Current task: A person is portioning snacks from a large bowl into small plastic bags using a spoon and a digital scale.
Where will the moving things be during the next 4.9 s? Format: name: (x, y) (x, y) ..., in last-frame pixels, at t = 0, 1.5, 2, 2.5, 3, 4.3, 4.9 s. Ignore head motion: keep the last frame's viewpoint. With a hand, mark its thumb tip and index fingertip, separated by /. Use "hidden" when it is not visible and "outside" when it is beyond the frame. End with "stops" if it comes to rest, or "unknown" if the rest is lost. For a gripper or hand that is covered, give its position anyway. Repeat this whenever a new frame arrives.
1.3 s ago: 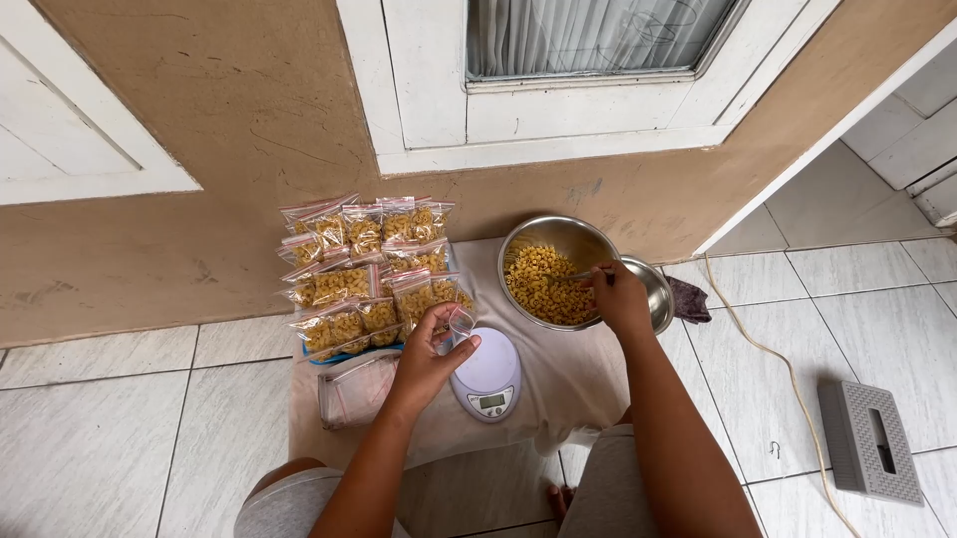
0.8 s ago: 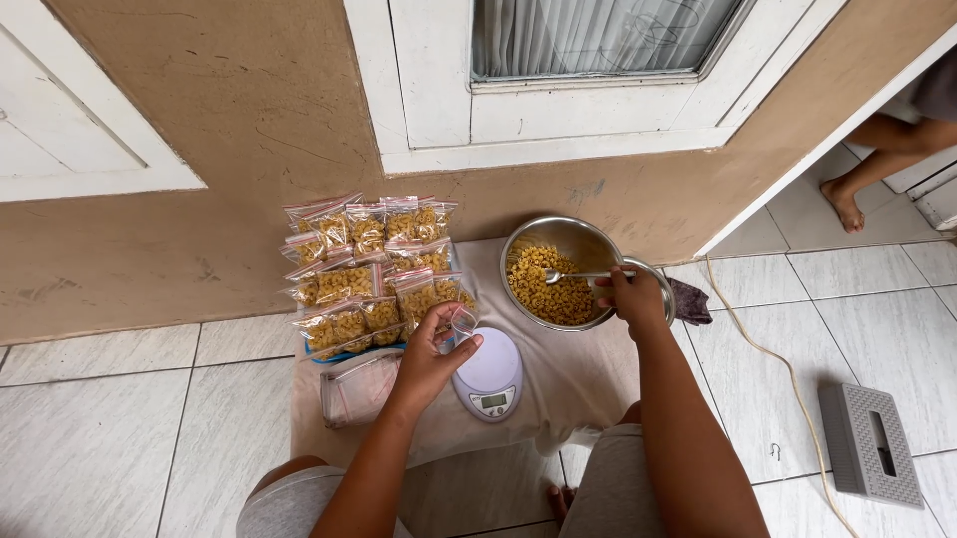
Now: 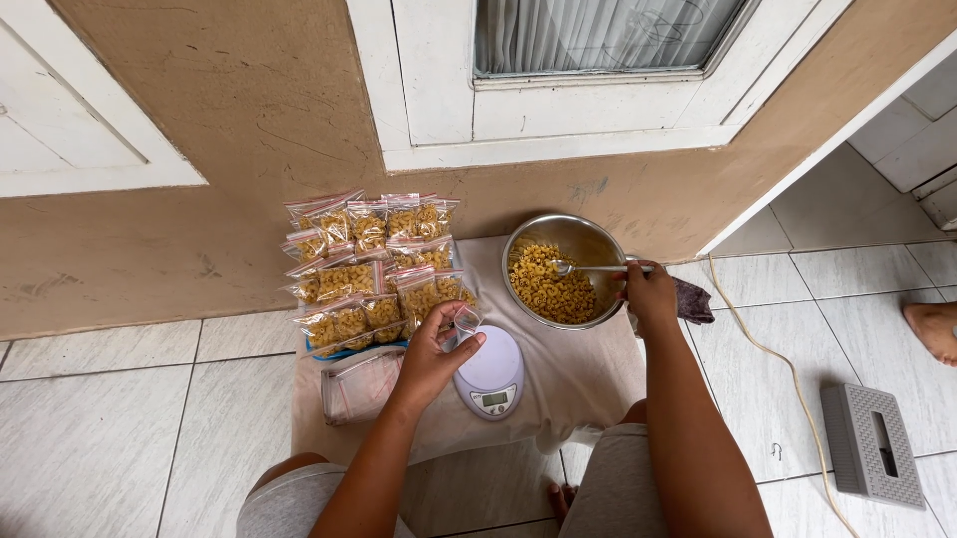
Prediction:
long metal spoon: (598, 269) (594, 259) (589, 270) (590, 258) (523, 283) (584, 268) (546, 272)
right hand: (636, 265)/(631, 266) (631, 256)/(625, 258) (615, 267)/(612, 269) (628, 257)/(620, 258) (573, 272)/(562, 272) (619, 263)/(616, 266) (594, 261)/(583, 262)

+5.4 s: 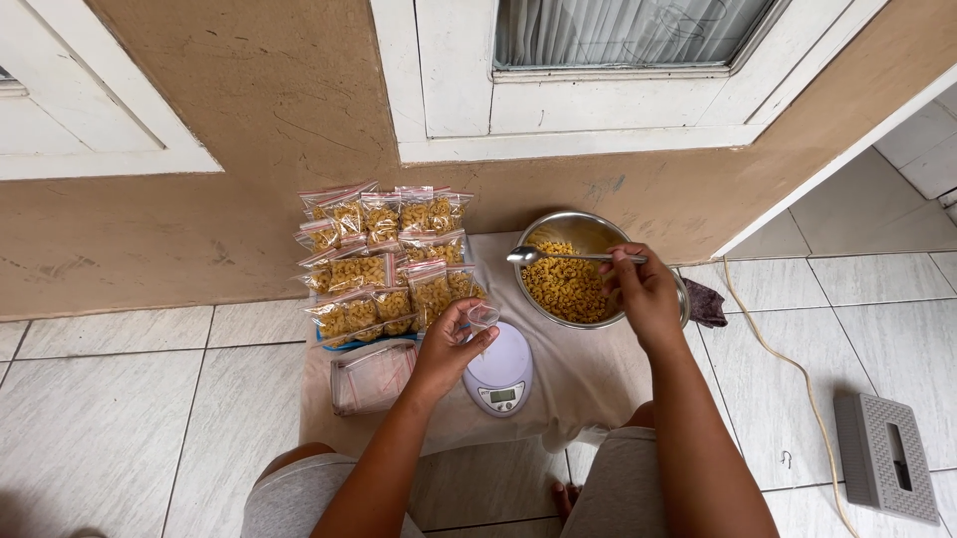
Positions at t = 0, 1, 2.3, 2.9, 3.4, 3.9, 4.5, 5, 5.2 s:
long metal spoon: (571, 257) (589, 275) (534, 287) (609, 252) (588, 269) (591, 267) (574, 267) (569, 257) (604, 261)
right hand: (622, 254)/(609, 253) (619, 271)/(618, 270) (580, 275)/(570, 274) (658, 252)/(640, 252) (630, 263)/(616, 265) (634, 263)/(619, 264) (630, 257)/(609, 258) (630, 252)/(605, 251) (647, 254)/(630, 256)

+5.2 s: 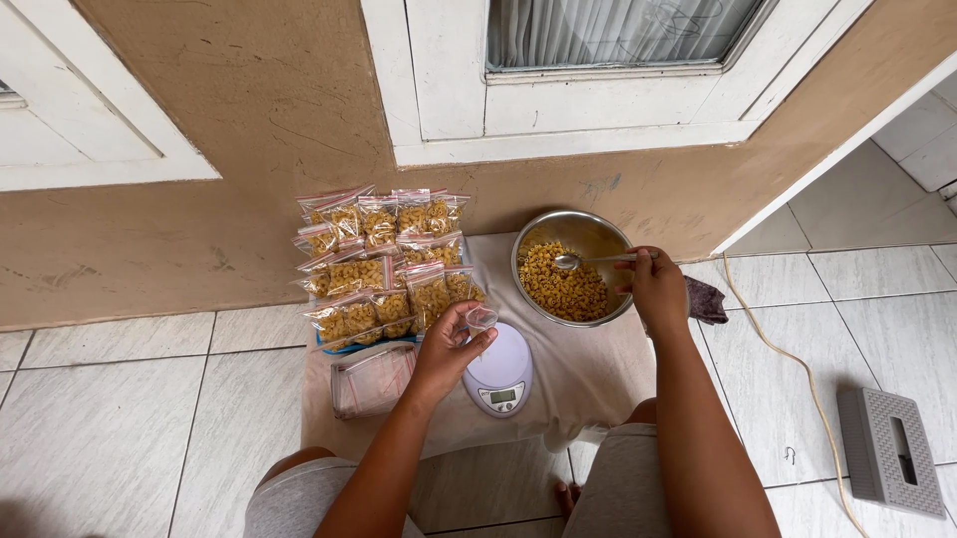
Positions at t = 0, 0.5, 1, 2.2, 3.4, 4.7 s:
right hand: (642, 253)/(626, 255) (625, 262)/(612, 265) (637, 257)/(622, 257) (650, 249)/(630, 248) (636, 256)/(618, 256) (637, 258)/(626, 264)

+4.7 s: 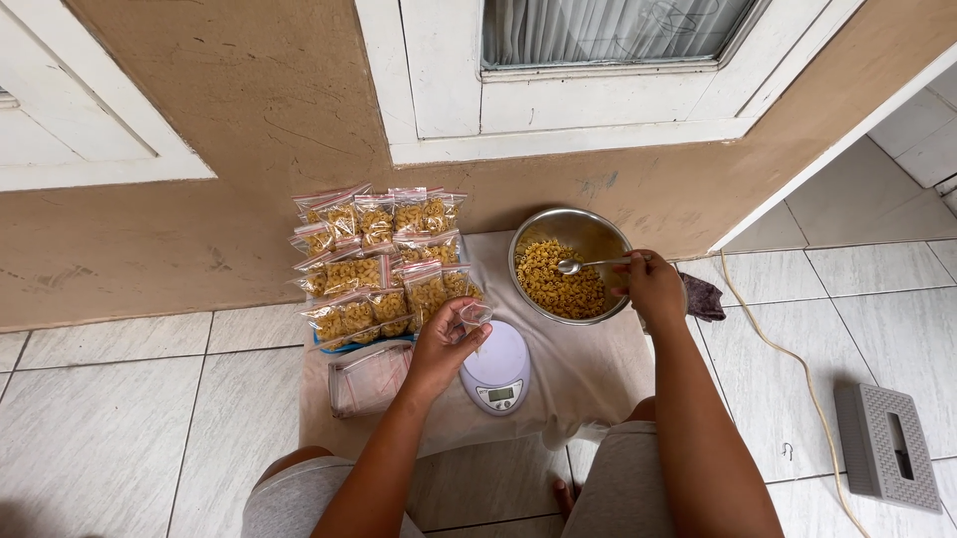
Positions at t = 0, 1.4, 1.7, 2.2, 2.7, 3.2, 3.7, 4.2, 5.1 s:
long metal spoon: (600, 263) (555, 269) (533, 280) (602, 255) (587, 267) (581, 264) (576, 259) (535, 279) (589, 267)
right hand: (637, 256)/(625, 262) (610, 255)/(590, 257) (593, 264)/(571, 266) (647, 251)/(631, 250) (619, 262)/(606, 263) (625, 261)/(610, 262) (629, 251)/(611, 251) (592, 266)/(572, 267) (622, 262)/(607, 262)

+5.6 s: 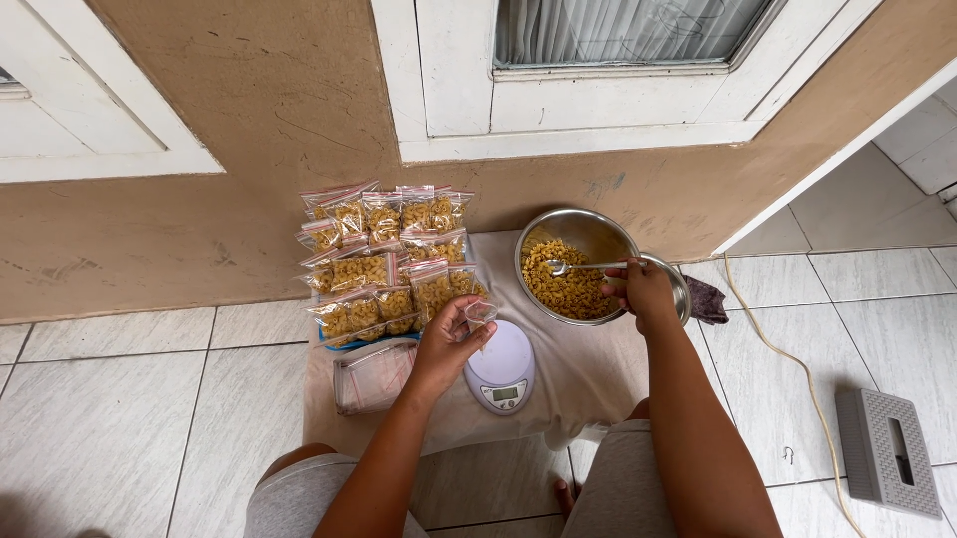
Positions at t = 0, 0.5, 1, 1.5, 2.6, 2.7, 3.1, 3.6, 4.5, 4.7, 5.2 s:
long metal spoon: (592, 266) (594, 262) (585, 268) (591, 261) (564, 255) (584, 249) (584, 270) (584, 270) (545, 279) (535, 280) (593, 261)
right hand: (636, 261)/(622, 263) (642, 259)/(628, 260) (624, 262)/(611, 265) (634, 256)/(621, 257) (623, 249)/(600, 249) (636, 246)/(617, 245) (609, 265)/(606, 269) (626, 264)/(613, 267) (599, 261)/(577, 264) (592, 267)/(570, 269) (629, 257)/(620, 260)

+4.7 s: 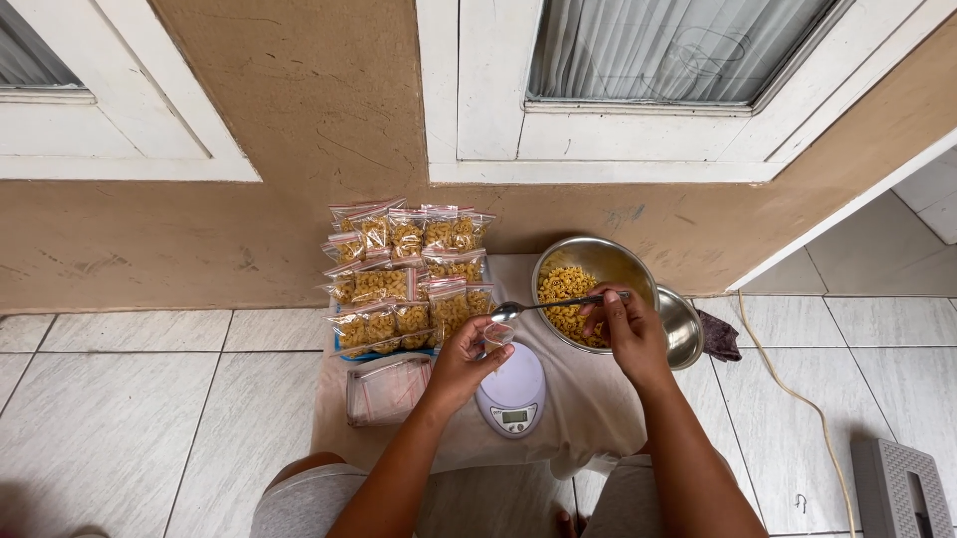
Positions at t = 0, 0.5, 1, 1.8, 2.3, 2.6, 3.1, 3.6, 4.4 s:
long metal spoon: (558, 303) (613, 288) (598, 295) (586, 295) (566, 296) (612, 291) (600, 295) (607, 288) (563, 300)
right hand: (616, 294)/(593, 294) (648, 286)/(639, 288) (641, 294)/(626, 294) (641, 288)/(623, 287) (631, 289)/(606, 289) (646, 287)/(637, 289) (641, 292)/(626, 292) (653, 287)/(638, 287) (620, 295)/(599, 293)

